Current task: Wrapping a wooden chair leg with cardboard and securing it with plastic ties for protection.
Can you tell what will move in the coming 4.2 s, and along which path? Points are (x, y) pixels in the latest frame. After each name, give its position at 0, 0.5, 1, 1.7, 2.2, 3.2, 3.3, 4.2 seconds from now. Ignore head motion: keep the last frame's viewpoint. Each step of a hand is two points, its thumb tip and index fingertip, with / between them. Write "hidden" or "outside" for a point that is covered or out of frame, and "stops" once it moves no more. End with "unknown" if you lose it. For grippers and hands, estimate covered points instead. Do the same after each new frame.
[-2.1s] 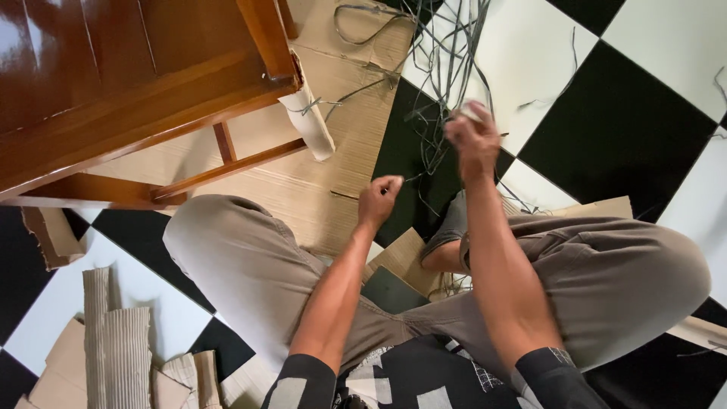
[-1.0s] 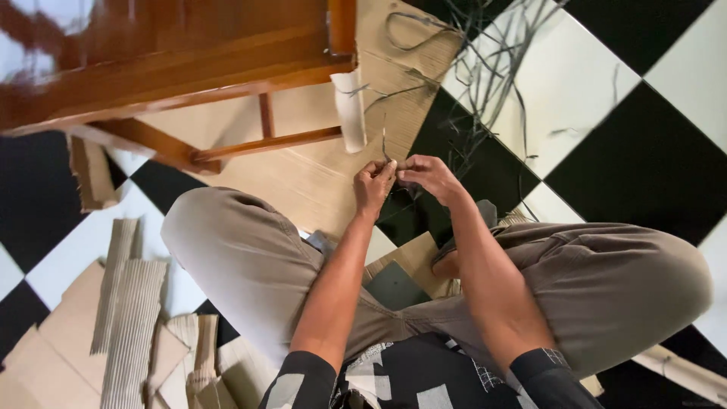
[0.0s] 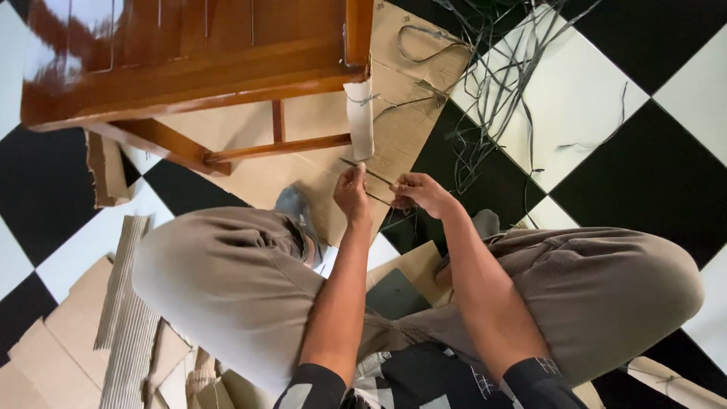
dark plastic tie: (378, 177) (391, 142) (376, 142) (373, 143) (349, 140) (359, 144) (359, 143) (371, 141)
left hand: (362, 164)/(362, 172) (317, 130)/(324, 145) (361, 132)/(368, 129) (358, 139)/(357, 137) (343, 150)/(341, 143) (361, 153)/(357, 156) (366, 154)/(362, 156) (381, 159)/(387, 169)
right hand: (392, 187)/(396, 191) (447, 161)/(444, 167) (391, 134)/(395, 131) (384, 136)/(386, 133) (386, 133)/(390, 132) (384, 130)/(385, 140) (383, 133)/(385, 142) (377, 142)/(380, 151)

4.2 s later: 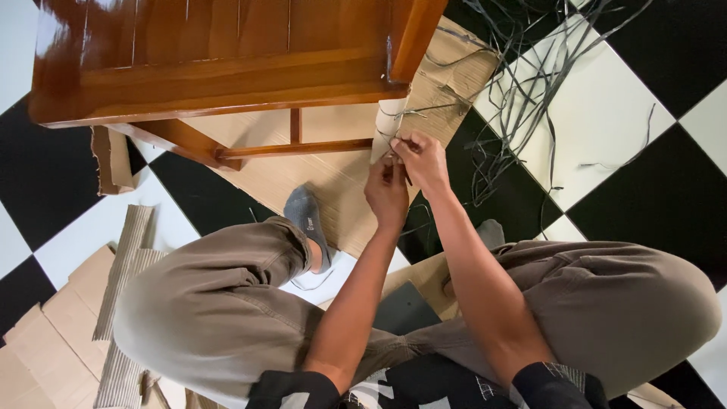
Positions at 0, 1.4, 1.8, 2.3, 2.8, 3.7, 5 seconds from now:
left hand: (397, 158)/(403, 168) (402, 153)/(397, 144) (396, 153)/(395, 149) (397, 157)/(399, 161) (387, 145)/(389, 157) (386, 153)/(389, 145) (386, 169)/(389, 164)
right hand: (394, 141)/(396, 150) (404, 135)/(403, 139) (404, 141)/(411, 153) (400, 149)/(396, 144) (402, 150)/(398, 147) (395, 152)/(397, 150) (408, 135)/(403, 126)

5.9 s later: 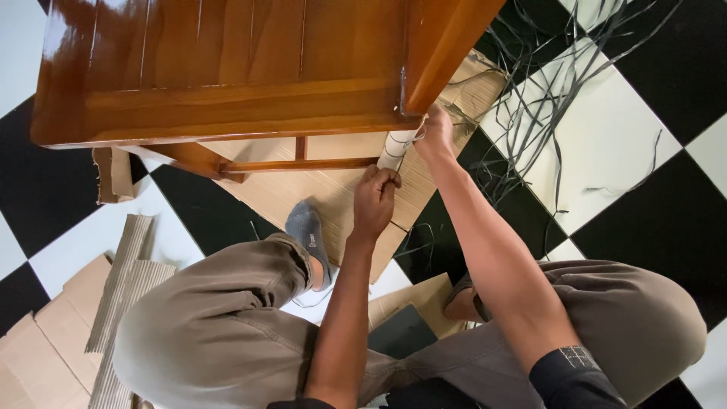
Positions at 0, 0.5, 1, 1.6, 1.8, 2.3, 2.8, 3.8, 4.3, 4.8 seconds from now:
left hand: (391, 183)/(400, 187) (394, 185)/(402, 189) (394, 185)/(405, 187) (398, 189)/(407, 177) (399, 189)/(408, 176) (403, 186)/(405, 176) (389, 173)/(389, 170) (390, 166)/(390, 172) stops
right hand: (430, 107)/(425, 107) (421, 105)/(418, 102) (409, 145)/(410, 146) (398, 161)/(399, 156) (398, 160)/(397, 157) (401, 168)/(394, 159) (398, 168)/(391, 163) (400, 160)/(397, 157) stops

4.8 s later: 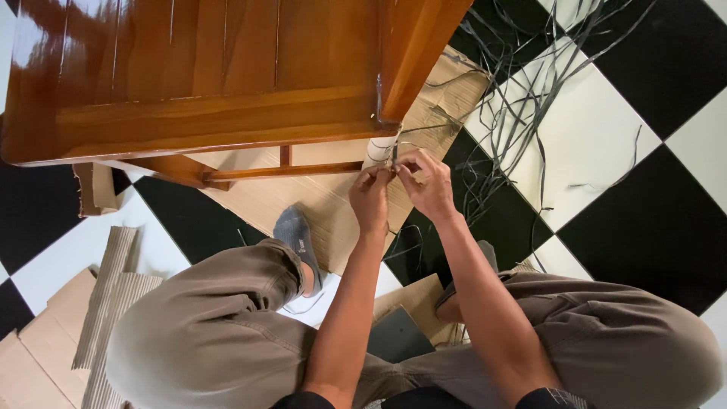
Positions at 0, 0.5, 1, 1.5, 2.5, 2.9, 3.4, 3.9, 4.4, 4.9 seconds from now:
left hand: (387, 170)/(390, 173) (386, 168)/(390, 171) (386, 174)/(385, 172) (382, 175)/(383, 172) (380, 174)/(376, 176) (385, 174)/(383, 177) (384, 178)/(381, 181) (396, 205)/(392, 204) (404, 234)/(401, 233) (392, 224)/(392, 225)
right hand: (396, 164)/(396, 162) (394, 168)/(390, 164) (396, 170)/(390, 167) (395, 174)/(390, 169) (402, 161)/(410, 165) (403, 154)/(414, 159) (400, 154)/(411, 161) (407, 197)/(408, 197) (451, 217)/(454, 215) (433, 234)/(436, 232)

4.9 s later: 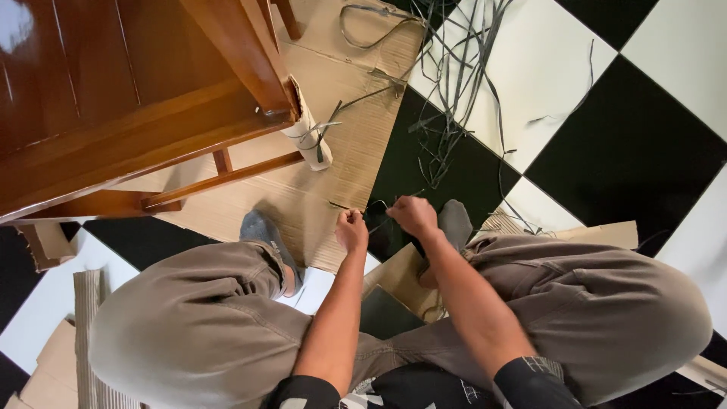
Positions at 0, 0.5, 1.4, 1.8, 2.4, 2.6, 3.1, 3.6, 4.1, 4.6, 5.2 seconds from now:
thin dark plastic tie: (379, 204) (379, 204) (379, 204) (379, 204) (379, 204) (379, 204) (379, 204) (379, 204) (379, 204) (379, 204) (419, 166)
left hand: (354, 212)/(355, 213) (358, 215)/(358, 216) (366, 220)/(366, 218) (382, 227)/(382, 223) (386, 231)/(387, 227) (387, 231)/(388, 227) (388, 230)/(389, 226) (387, 224)/(387, 220) stops
right hand: (393, 213)/(397, 210) (402, 215)/(407, 218) (438, 182)/(444, 173) (457, 191)/(472, 181) (470, 186)/(491, 180) (463, 181)/(487, 170) (413, 199)/(413, 184) (398, 205)/(394, 198) (431, 192)/(440, 183) (417, 197)/(421, 191) (426, 176)/(423, 162)

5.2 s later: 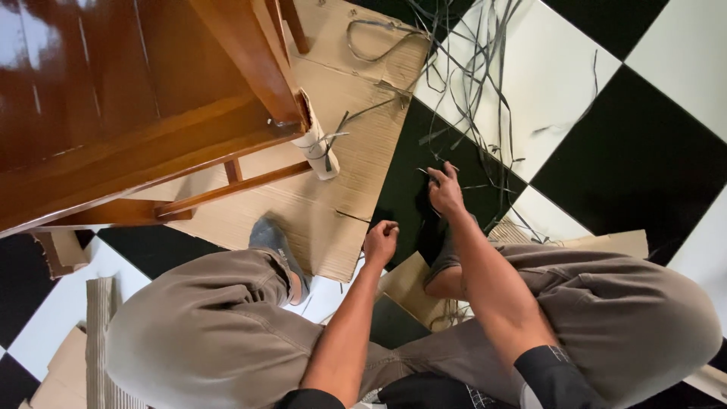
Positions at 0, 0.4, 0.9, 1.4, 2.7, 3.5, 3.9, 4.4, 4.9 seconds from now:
thin dark plastic tie: (425, 173) (397, 178) (389, 191) (403, 177) (370, 178) (339, 183) (341, 167) (322, 142) (308, 144)
left hand: (396, 229)/(396, 225) (393, 196)/(388, 179) (390, 193)/(388, 199) (393, 198)/(391, 200) (335, 173)/(336, 180) (325, 175)/(325, 180) (274, 159)/(282, 163) (309, 141)/(313, 149) (311, 150)/(311, 140)
right hand: (431, 183)/(428, 169) (404, 177)/(397, 171) (399, 171)/(398, 167) (429, 143)/(437, 138) (407, 172)/(411, 171) (367, 178)/(370, 185) (410, 154)/(410, 160) (339, 125)/(337, 124) (334, 137)/(339, 141)

